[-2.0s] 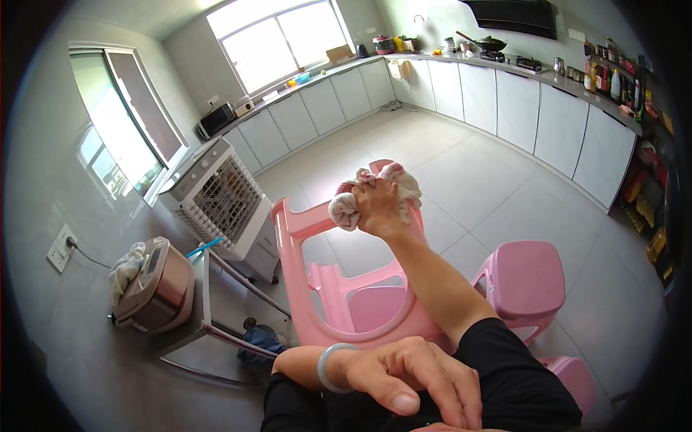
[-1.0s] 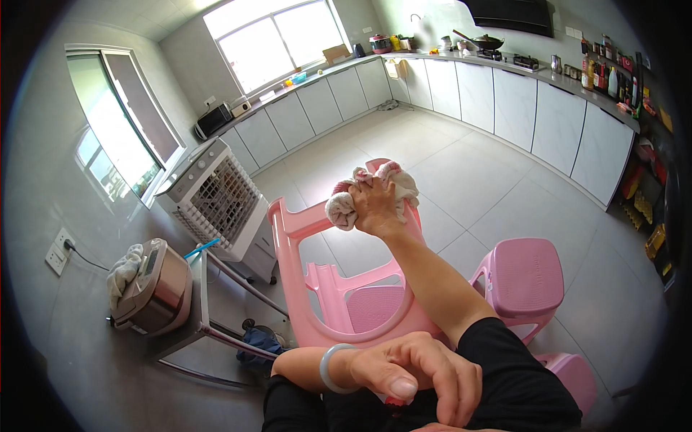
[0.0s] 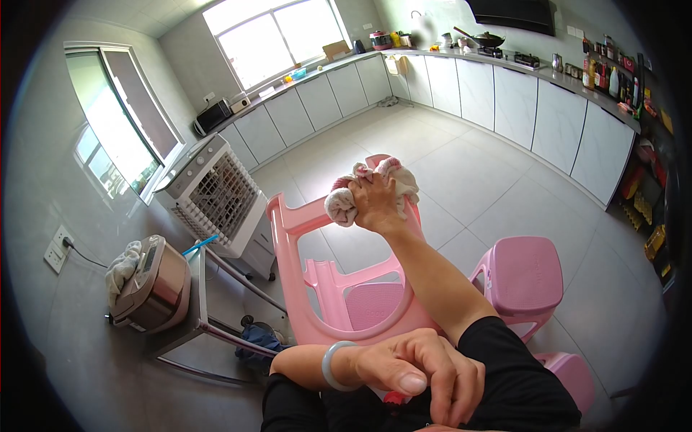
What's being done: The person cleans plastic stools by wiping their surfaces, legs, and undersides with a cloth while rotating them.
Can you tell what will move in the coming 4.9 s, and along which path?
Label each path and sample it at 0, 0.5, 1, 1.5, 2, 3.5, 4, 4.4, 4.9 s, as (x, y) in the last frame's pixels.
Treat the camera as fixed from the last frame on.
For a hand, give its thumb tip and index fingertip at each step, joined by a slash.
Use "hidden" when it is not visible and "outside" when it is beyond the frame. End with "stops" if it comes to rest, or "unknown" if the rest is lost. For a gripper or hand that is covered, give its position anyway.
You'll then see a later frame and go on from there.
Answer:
light pink plastic stool: (349, 267) (350, 267) (349, 267) (350, 267) (349, 267) (357, 277) (330, 281) stops
white and pink cloth: (371, 190) (371, 190) (372, 191) (372, 191) (372, 191) (372, 190) (321, 198) (273, 228) (305, 213)
left hand: (408, 392)/(434, 431) (403, 401)/outside (404, 391)/outside (409, 389)/(446, 426) (400, 396)/(454, 427) (376, 346)/(366, 323) (379, 353)/(361, 322) (374, 350)/(353, 319) (376, 351)/(358, 324)
right hand: (357, 208)/(353, 188) (358, 209)/(354, 189) (358, 208)/(354, 189) (359, 208)/(354, 189) (359, 207)/(355, 188) (352, 213)/(355, 185) (298, 222)/(297, 201) (267, 258)/(268, 248) (309, 226)/(296, 216)

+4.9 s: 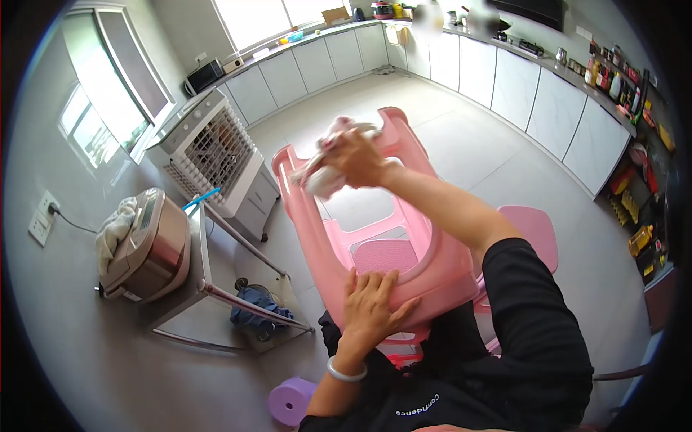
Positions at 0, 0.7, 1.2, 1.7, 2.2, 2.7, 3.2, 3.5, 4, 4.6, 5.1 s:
light pink plastic stool: (373, 227) (381, 222) (378, 228) (380, 229) (377, 222) (391, 227) (378, 228) (388, 224) (403, 225) (371, 226) (370, 227)
white and pink cloth: (333, 158) (424, 185) (403, 295) (338, 271) (459, 243) (472, 257) (466, 279) (475, 283) (516, 245) (486, 211) (305, 168)
left hand: (416, 298)/(396, 270) (423, 291)/(403, 265) (359, 280)/(346, 253) (307, 304)/(292, 272) (400, 279)/(390, 262) (407, 281)/(393, 267) (457, 262)/(429, 238) (424, 267)/(394, 241) (326, 296)/(329, 276) (345, 285)/(310, 262) (353, 288)/(313, 265)
right hand: (337, 171)/(324, 160) (427, 207)/(426, 175) (414, 311)/(400, 297) (360, 294)/(331, 276) (469, 275)/(460, 253) (466, 262)/(451, 260) (464, 273)/(450, 273) (486, 271)/(469, 264) (533, 249)/(515, 232) (503, 216)/(483, 202) (286, 191)/(273, 175)

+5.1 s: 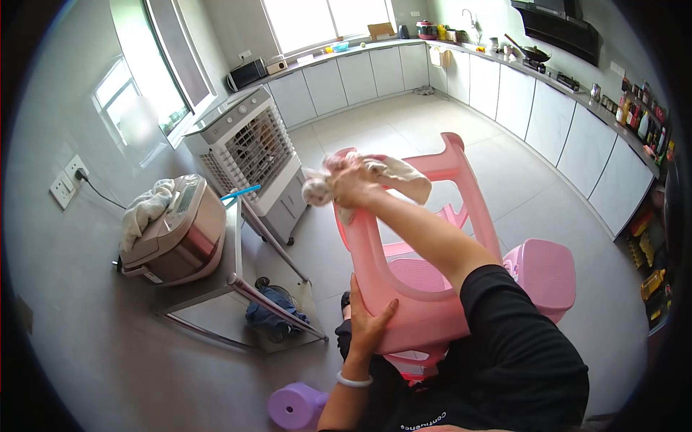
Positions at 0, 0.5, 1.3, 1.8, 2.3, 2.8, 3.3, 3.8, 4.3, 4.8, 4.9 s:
light pink plastic stool: (416, 244) (416, 245) (418, 247) (422, 247) (417, 249) (429, 248) (430, 241) (425, 239) stops
white and pink cloth: (357, 178) (412, 152) (480, 229) (345, 208) (453, 321) (490, 271) (430, 148) (416, 161) (452, 157) (440, 151) (442, 152)
left hand: (393, 301)/(354, 274) (387, 300)/(353, 276) (384, 300)/(352, 275) (357, 292)/(353, 273) (349, 288)/(352, 273) (438, 292)/(423, 275) (459, 299)/(434, 293) stops
right hand: (335, 198)/(323, 181) (404, 150)/(404, 132) (481, 233)/(477, 208) (344, 225)/(328, 208) (477, 337)/(453, 341) (503, 285)/(490, 281) (432, 156)/(424, 143) (405, 170)/(401, 153) (446, 170)/(445, 152) (421, 161)/(434, 142) (426, 167)/(440, 145)

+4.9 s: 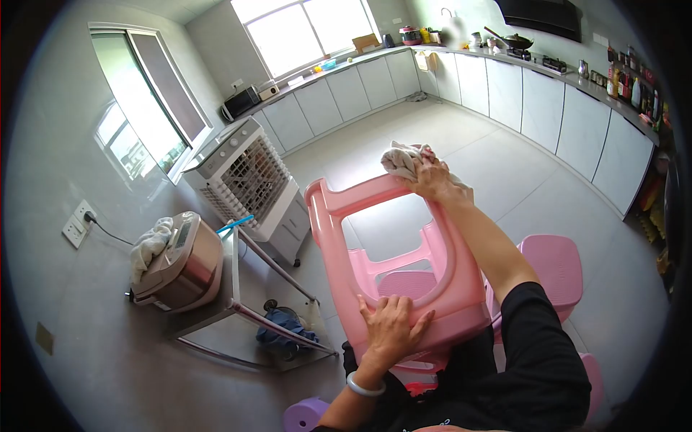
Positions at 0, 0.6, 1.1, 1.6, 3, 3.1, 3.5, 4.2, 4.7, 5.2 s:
light pink plastic stool: (396, 253) (395, 257) (397, 251) (390, 261) (384, 265) (386, 264) (386, 264) (388, 266) (417, 248) (408, 260)
white and pink cloth: (414, 164) (439, 213) (453, 304) (454, 285) (475, 254) (488, 255) (482, 297) (479, 299) (516, 266) (507, 268)
left hand: (429, 313)/(407, 306) (428, 315)/(408, 302) (414, 315)/(409, 304) (426, 318)/(414, 298) (367, 298)/(364, 296) (366, 299)/(363, 296) (367, 298)/(362, 294) (435, 293)/(420, 290) (350, 312)/(368, 309) (334, 317)/(350, 312)
right hand: (398, 182)/(412, 157) (439, 244)/(441, 210) (448, 340)/(451, 307) (460, 313)/(459, 287) (472, 284)/(471, 264) (482, 274)/(474, 265) (474, 304)/(465, 303) (473, 303)/(464, 302) (509, 276)/(497, 267) (494, 287)/(488, 274)

